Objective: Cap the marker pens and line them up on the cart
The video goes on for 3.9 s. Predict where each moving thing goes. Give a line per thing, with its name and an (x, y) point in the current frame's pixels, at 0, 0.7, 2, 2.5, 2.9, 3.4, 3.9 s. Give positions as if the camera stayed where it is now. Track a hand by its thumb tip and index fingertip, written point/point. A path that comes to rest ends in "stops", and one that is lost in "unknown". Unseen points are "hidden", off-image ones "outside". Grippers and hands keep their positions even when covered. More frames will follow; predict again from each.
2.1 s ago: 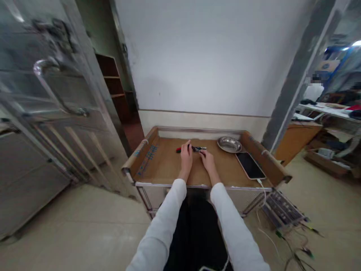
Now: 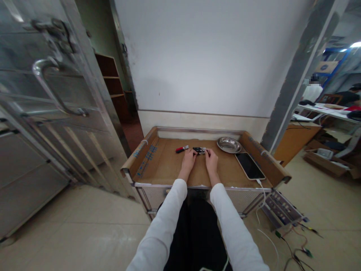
left hand: (195, 155)/(198, 155) (198, 152)/(201, 151) (196, 154)/(196, 155) (194, 154)/(196, 155) (192, 153)/(194, 153) (185, 154)/(182, 152) (180, 149)/(180, 150)

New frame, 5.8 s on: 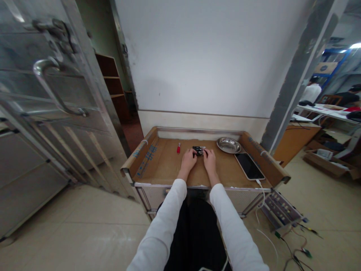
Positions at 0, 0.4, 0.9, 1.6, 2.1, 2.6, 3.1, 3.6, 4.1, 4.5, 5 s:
red marker pen: (179, 148) (179, 148) (179, 148) (179, 148) (179, 148) (179, 148) (183, 148) (186, 148) (195, 150) stops
left hand: (194, 155)/(196, 153) (193, 155)/(196, 153) (197, 156)/(199, 156) (194, 156)/(196, 155) (187, 154)/(183, 148) (184, 154)/(182, 151) (183, 153)/(183, 152) (183, 150)/(185, 148) (196, 150)/(194, 146) (191, 147)/(189, 144) (190, 147)/(189, 146)
right hand: (204, 151)/(202, 149) (202, 155)/(198, 152) (202, 156)/(198, 154) (205, 156)/(201, 153) (203, 157)/(198, 158) (194, 159)/(193, 159) (202, 156)/(197, 156) (203, 155)/(199, 152) (199, 154)/(197, 152) (199, 153)/(196, 152) (203, 151)/(199, 149)

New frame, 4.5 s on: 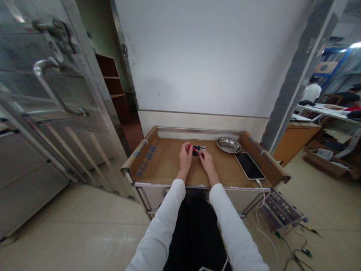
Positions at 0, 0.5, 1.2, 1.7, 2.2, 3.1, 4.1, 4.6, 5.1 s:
red marker pen: (195, 151) (196, 151) (199, 156) stops
left hand: (191, 147)/(190, 144) (190, 147)/(189, 146) (198, 157)/(197, 157) (196, 156)/(197, 157) (195, 156)/(197, 155) (197, 159)/(200, 157) (189, 154)/(190, 153) stops
right hand: (199, 153)/(196, 152) (203, 151)/(199, 149) (205, 150)/(203, 147) (199, 155)/(197, 152) (205, 155)/(201, 152) (204, 160)/(201, 152) (210, 157)/(210, 151) (209, 158)/(211, 153) (211, 157)/(210, 155)

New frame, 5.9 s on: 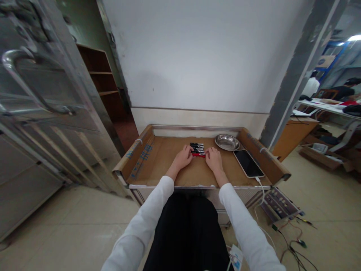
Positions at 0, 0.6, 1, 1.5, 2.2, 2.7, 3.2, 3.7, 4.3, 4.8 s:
right hand: (208, 154)/(206, 154) (203, 156)/(201, 156) (203, 154)/(203, 154) (202, 152)/(201, 151) (201, 153)/(200, 153) (199, 155)/(197, 153) (200, 155)/(197, 156) (199, 155)/(196, 154) (206, 151)/(202, 150) (205, 152)/(203, 151)

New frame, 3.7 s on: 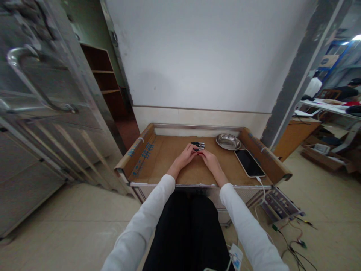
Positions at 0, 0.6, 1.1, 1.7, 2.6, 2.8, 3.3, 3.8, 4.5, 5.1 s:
red marker pen: (198, 151) (198, 152) (196, 152) (194, 152) (193, 151) (189, 150) (181, 147) stops
left hand: (196, 153)/(198, 149) (196, 154)/(198, 152) (197, 154)/(197, 153) (196, 153)/(197, 151) (197, 152)/(197, 150) (189, 148)/(189, 147) (183, 148)/(184, 147) (193, 153)/(195, 153) stops
right hand: (200, 154)/(197, 153) (207, 150)/(203, 149) (206, 151)/(204, 150) (203, 153)/(199, 149) (205, 154)/(202, 144) (205, 155)/(201, 146) (205, 155)/(201, 151) (204, 155)/(202, 152) stops

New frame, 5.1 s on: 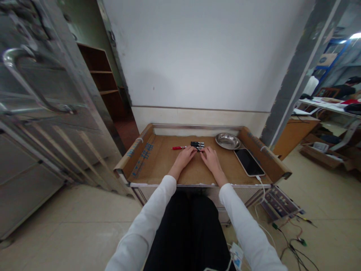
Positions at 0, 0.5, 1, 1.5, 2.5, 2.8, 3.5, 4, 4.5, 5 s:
black marker pen: (199, 151) (198, 151) (198, 150) (195, 151) (187, 147) (184, 147) (181, 148) (180, 148) (179, 148) (176, 149)
left hand: (195, 152)/(197, 152) (197, 154)/(198, 152) (195, 153)/(198, 147) (196, 153)/(197, 151) (188, 148)/(187, 148) (184, 149)/(183, 149) (183, 148)/(182, 148) (183, 149)/(181, 148) (183, 150)/(183, 149) (188, 151)/(189, 148)
right hand: (202, 153)/(200, 152) (200, 155)/(197, 154) (204, 150)/(203, 149) (205, 151)/(203, 149) (202, 155)/(199, 142) (203, 155)/(200, 143) (204, 156)/(200, 144) (205, 155)/(201, 146) (205, 156)/(200, 149) (204, 155)/(201, 151)

